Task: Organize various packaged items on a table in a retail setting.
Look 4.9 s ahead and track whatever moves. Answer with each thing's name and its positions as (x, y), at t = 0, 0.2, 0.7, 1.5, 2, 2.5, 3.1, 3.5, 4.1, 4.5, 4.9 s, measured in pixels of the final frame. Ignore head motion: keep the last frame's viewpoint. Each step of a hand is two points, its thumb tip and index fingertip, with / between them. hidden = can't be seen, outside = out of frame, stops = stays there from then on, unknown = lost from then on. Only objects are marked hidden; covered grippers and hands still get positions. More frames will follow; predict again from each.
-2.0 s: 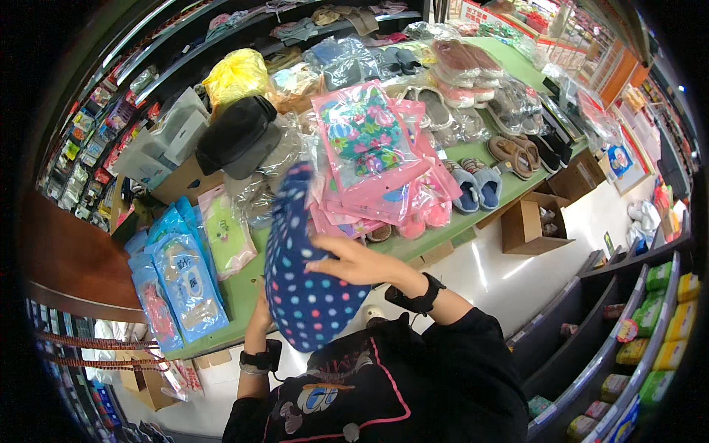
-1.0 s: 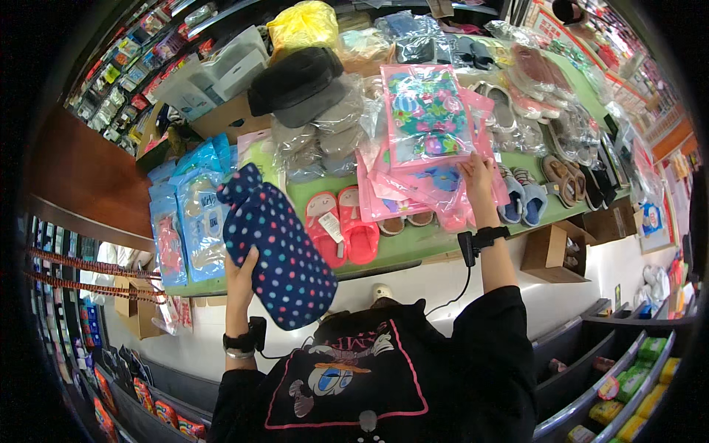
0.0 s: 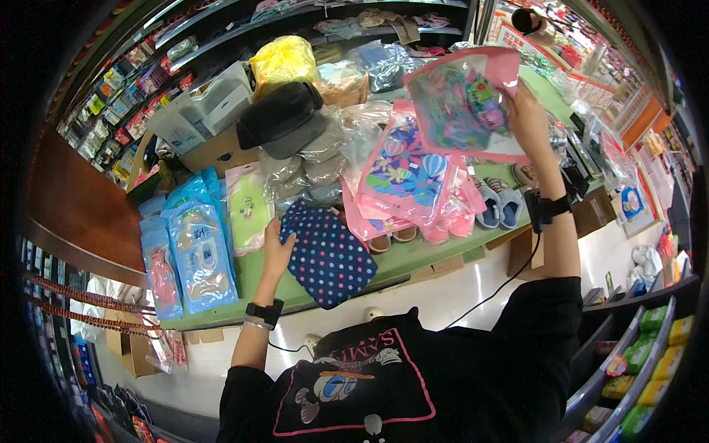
navy polka-dot hot water bottle: (326, 253) (366, 258) stops
teal floral hot water bottle in pink package: (465, 107) (476, 136) (421, 203) (314, 257) (312, 250) (312, 250) (309, 248) (272, 259) hidden hidden hidden
blue floral hot water bottle in pink package: (408, 164) (408, 164) (408, 164) (408, 164) (404, 165) (395, 159) (363, 155) (284, 203) (306, 247) stops
empty clear plastic bag: (360, 131) (360, 131) (360, 131) (360, 131) (360, 131) (360, 131) (360, 131) (360, 131) (360, 131) (380, 156) (390, 157)
left hand: (295, 233)/(278, 215) (335, 230)/(311, 194) (374, 252)/(373, 236) (295, 280)/(295, 273) (299, 283)/(298, 274) (300, 283)/(296, 274) (299, 283)/(296, 274) (283, 282)/(293, 273) (301, 285)/(300, 278) stops
right hand: (506, 97)/(502, 88) (529, 91)/(515, 70) (480, 111)/(468, 93) (453, 169)/(455, 167) (429, 171)/(442, 182) (433, 155)/(439, 145) (470, 177)/(496, 145) (376, 217)/(383, 190) (355, 233)/(358, 229) (392, 193)/(399, 168) (392, 197)/(388, 184)

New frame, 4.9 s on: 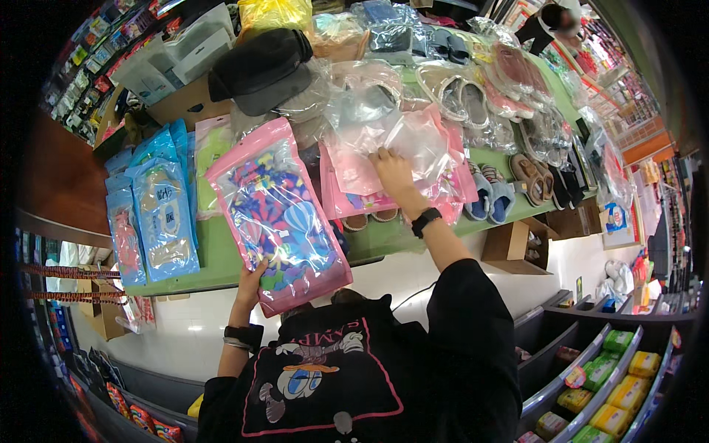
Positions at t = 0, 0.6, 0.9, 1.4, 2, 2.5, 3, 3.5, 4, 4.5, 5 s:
blue floral hot water bottle in pink package: (279, 217) (279, 217) (277, 217) (278, 217) (277, 218) (279, 220) (201, 253) (122, 312) (126, 336) (126, 315) (125, 293)
empty clear plastic bag: (382, 127) (500, 128) (486, 130) stops
pale pink packaged hot water bottle: (388, 155) (388, 155) (388, 155) (387, 151) (384, 146) (425, 131) (404, 120) (218, 159) (229, 156) (227, 159) (200, 166)
pink floral hot water bottle in pink package: (388, 198) (388, 198) (388, 198) (388, 198) (388, 198) (388, 198) (388, 198) (388, 198) (388, 198) (388, 198) (392, 170)
left hand: (266, 258)/(263, 249) (265, 259)/(262, 249) (265, 258)/(263, 251) (266, 258)/(264, 251) (266, 258)/(264, 249) (268, 259)/(262, 247) (199, 298)/(191, 281) (129, 354)/(116, 347) (134, 373)/(125, 372) (126, 354)/(117, 351) (117, 331)/(106, 319)
right hand: (377, 170)/(374, 156) (510, 157)/(508, 150) (462, 162)/(464, 152) (422, 183)/(424, 174) (401, 151)/(397, 149) (438, 149)/(441, 140) (435, 142)/(439, 129) (224, 153)/(232, 136) (229, 137)/(238, 123) (220, 169)/(219, 155) (347, 195)/(363, 190)

